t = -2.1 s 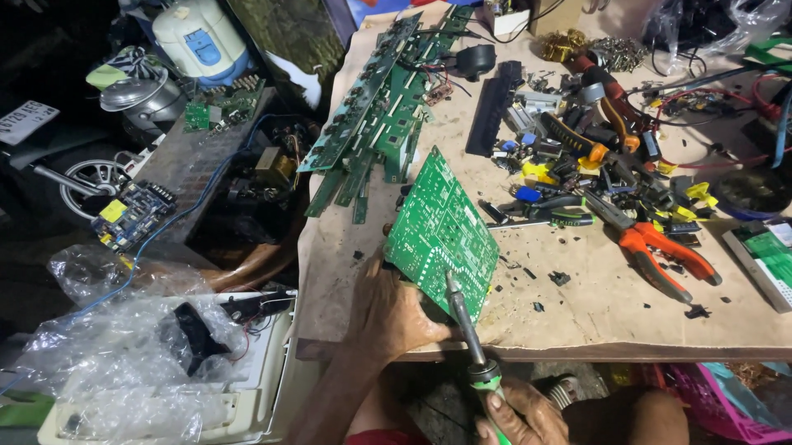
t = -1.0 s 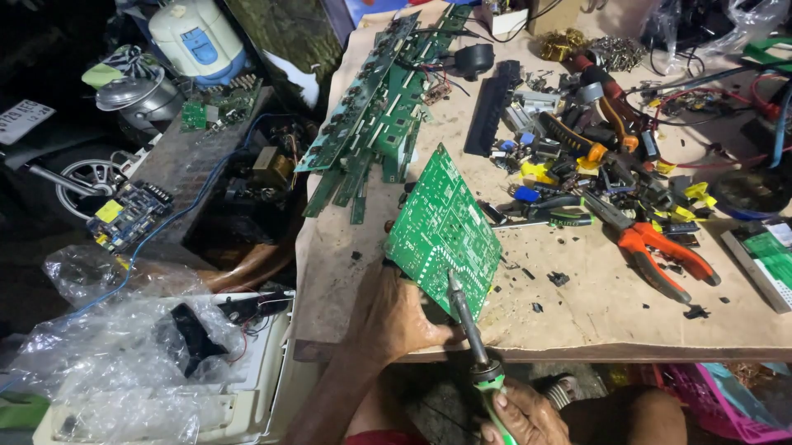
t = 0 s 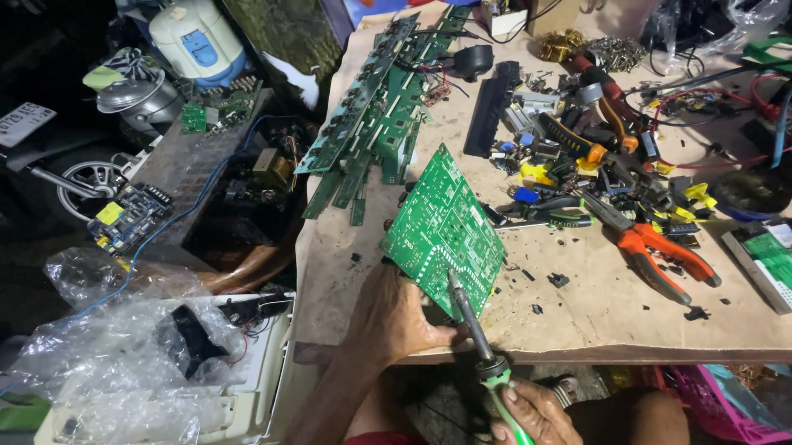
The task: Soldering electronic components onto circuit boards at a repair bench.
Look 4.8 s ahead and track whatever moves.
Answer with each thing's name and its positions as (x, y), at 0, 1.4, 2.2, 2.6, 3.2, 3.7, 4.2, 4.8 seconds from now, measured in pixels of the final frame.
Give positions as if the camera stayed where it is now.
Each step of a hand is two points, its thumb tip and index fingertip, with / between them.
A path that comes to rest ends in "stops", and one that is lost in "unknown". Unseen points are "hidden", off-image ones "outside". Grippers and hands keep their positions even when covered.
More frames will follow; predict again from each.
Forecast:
green-handled soldering iron: (493, 368) (488, 386) (485, 386) (483, 387) (484, 386) (487, 383) (491, 366) (488, 367)
left hand: (475, 333)/(436, 261) (475, 332)/(433, 249) (473, 332)/(427, 241) (472, 330)/(428, 252) (468, 328)/(433, 261) stops

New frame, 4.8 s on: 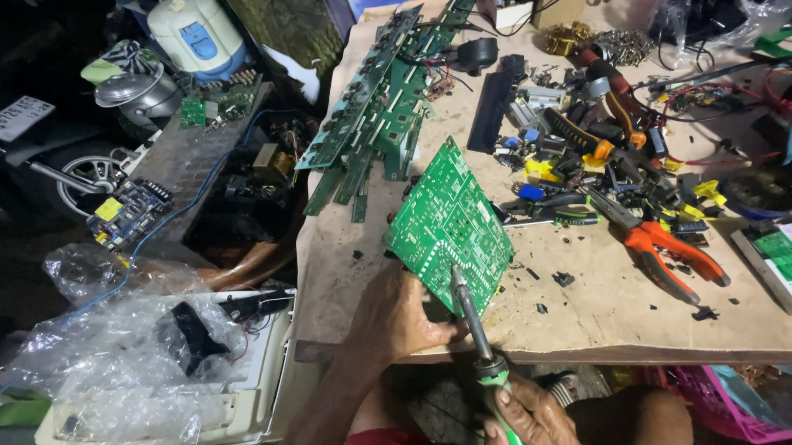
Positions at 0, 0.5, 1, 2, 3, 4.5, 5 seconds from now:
left hand: (471, 327)/(436, 258) (472, 332)/(427, 264) (466, 326)/(423, 261) (455, 318)/(420, 295) (472, 319)/(427, 262) (462, 318)/(418, 291) (463, 319)/(419, 291)
right hand: (498, 405)/(498, 393) (491, 406)/(491, 387) (492, 399)/(491, 386) (492, 405)/(495, 381) (497, 407)/(494, 386) (487, 397)/(499, 372) (486, 400)/(494, 371)

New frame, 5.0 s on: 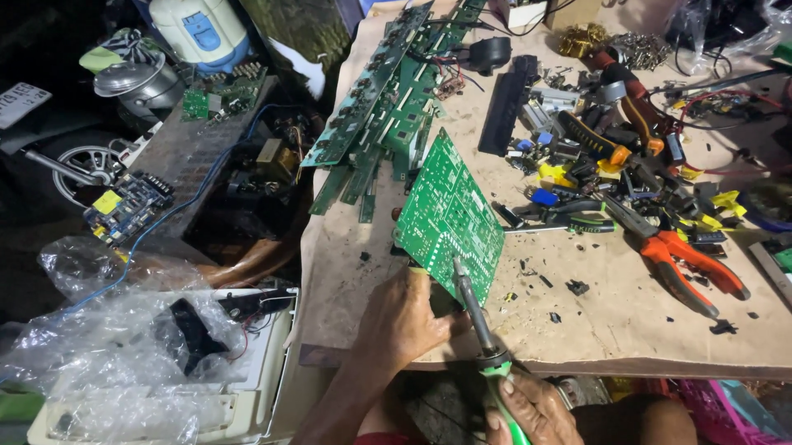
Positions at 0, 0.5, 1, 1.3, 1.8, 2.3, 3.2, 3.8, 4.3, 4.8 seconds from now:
green rectangular circuit board: (449, 220) (449, 219) (449, 219) (452, 220) (479, 212) (556, 230) (570, 246) (580, 242) (553, 254) (519, 268)
green-handled soldering iron: (494, 360) (498, 372) (491, 381) (492, 381) (585, 342) (706, 195) (721, 226) (721, 219) (667, 206) (619, 204)
left hand: (470, 322)/(425, 293) (467, 320)/(427, 290) (470, 317)/(430, 287) (465, 316)/(433, 279) (485, 306)/(447, 275) (480, 271)/(483, 296) (527, 294)/(527, 299) (488, 279)/(489, 271) (502, 279)/(479, 283) (503, 278)/(503, 269)
right hand: (493, 406)/(502, 377) (510, 412)/(510, 400) (503, 421)/(503, 403) (504, 415)/(500, 394) (608, 377)/(586, 360) (653, 267)/(712, 233) (684, 273)/(733, 247) (689, 267)/(730, 243) (643, 249)/(672, 214) (613, 234)/(633, 201)

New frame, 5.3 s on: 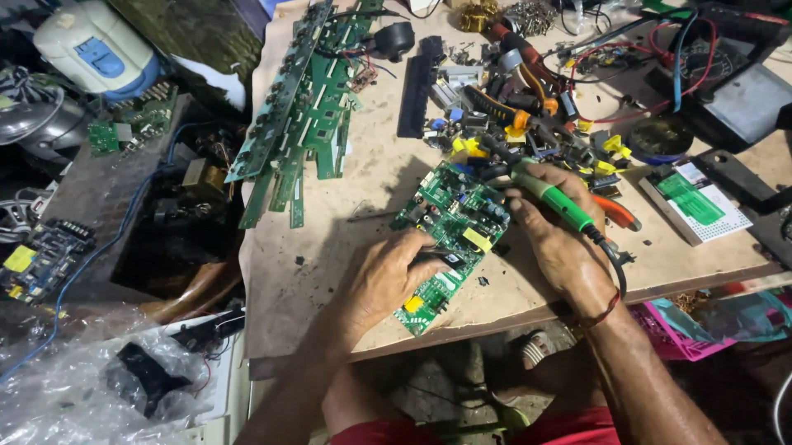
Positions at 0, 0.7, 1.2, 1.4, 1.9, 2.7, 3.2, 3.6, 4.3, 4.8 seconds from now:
green-handled soldering iron: (520, 172) (521, 173) (521, 176) (520, 174) (513, 177) (509, 177) (529, 177) (550, 181) (544, 184) (535, 190)
left hand: (436, 263)/(430, 244) (408, 257)/(405, 247) (401, 296)/(409, 282) (415, 276)/(411, 272) (443, 263)/(419, 263) (452, 260)/(429, 260) (423, 271)/(410, 288) (432, 272)/(420, 305) (427, 283)/(439, 288) (416, 284)/(440, 281)
right hand: (510, 201)/(526, 167) (511, 205)/(525, 170) (514, 209)/(527, 175) (515, 211)/(523, 177) (504, 210)/(517, 173) (505, 207)/(516, 174) (523, 212)/(541, 178) (537, 227)/(567, 196) (535, 223)/(565, 189) (525, 227)/(555, 201)

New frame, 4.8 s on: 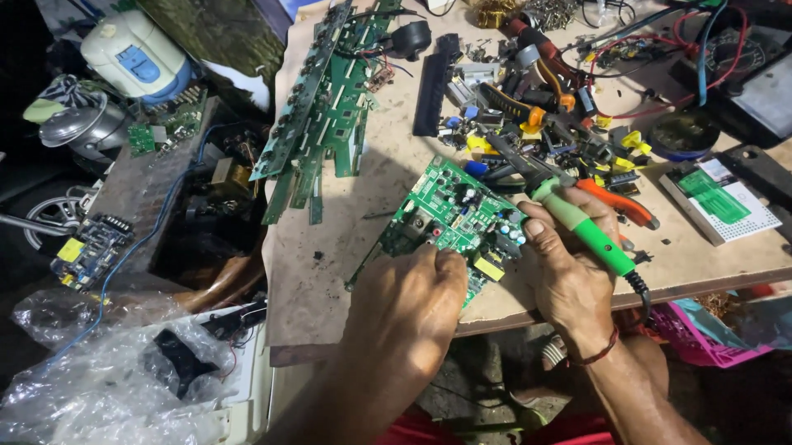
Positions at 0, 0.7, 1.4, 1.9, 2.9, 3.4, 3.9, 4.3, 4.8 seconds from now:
green rectangular circuit board: (441, 237) (445, 233) (428, 240) (417, 231) (411, 233) (403, 217) (392, 242) (423, 254) (416, 260)
green-handled soldering iron: (544, 187) (549, 185) (508, 153) (493, 158) (470, 172) (589, 218) (535, 330) (519, 331) (484, 333)
left hand: (423, 277)/(446, 274) (430, 279)/(449, 260) (399, 281)/(419, 299) (417, 294)/(419, 287) (460, 303)/(402, 272) (425, 290)/(381, 262) (394, 298)/(379, 240) (395, 308)/(383, 243) (393, 317)/(403, 262)
right hand: (534, 223)/(566, 197) (539, 221)/(570, 195) (499, 201)/(527, 170) (483, 218)/(512, 186) (465, 234)/(490, 203) (613, 277)/(616, 243) (550, 347)/(532, 328) (539, 364)/(531, 335) (487, 381)/(490, 348)

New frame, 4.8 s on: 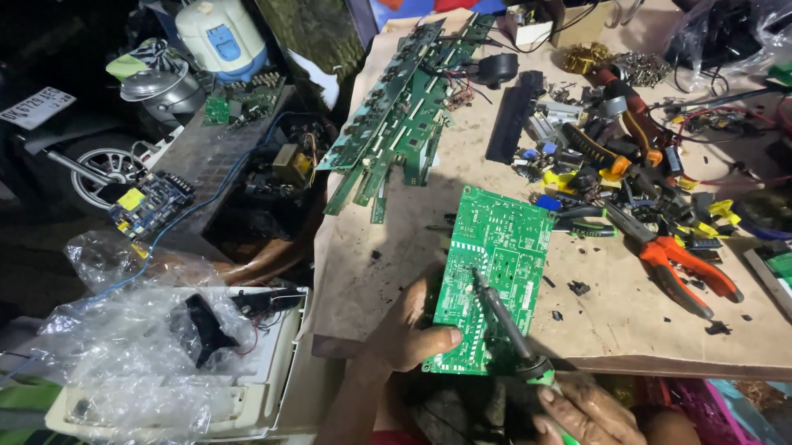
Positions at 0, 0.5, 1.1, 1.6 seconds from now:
green-handled soldering iron: (536, 371) (524, 369) (528, 387) (544, 387)
right hand: (530, 421)/(542, 388) (526, 411)/(530, 384) (537, 415)/(532, 397) (548, 423)/(550, 406)

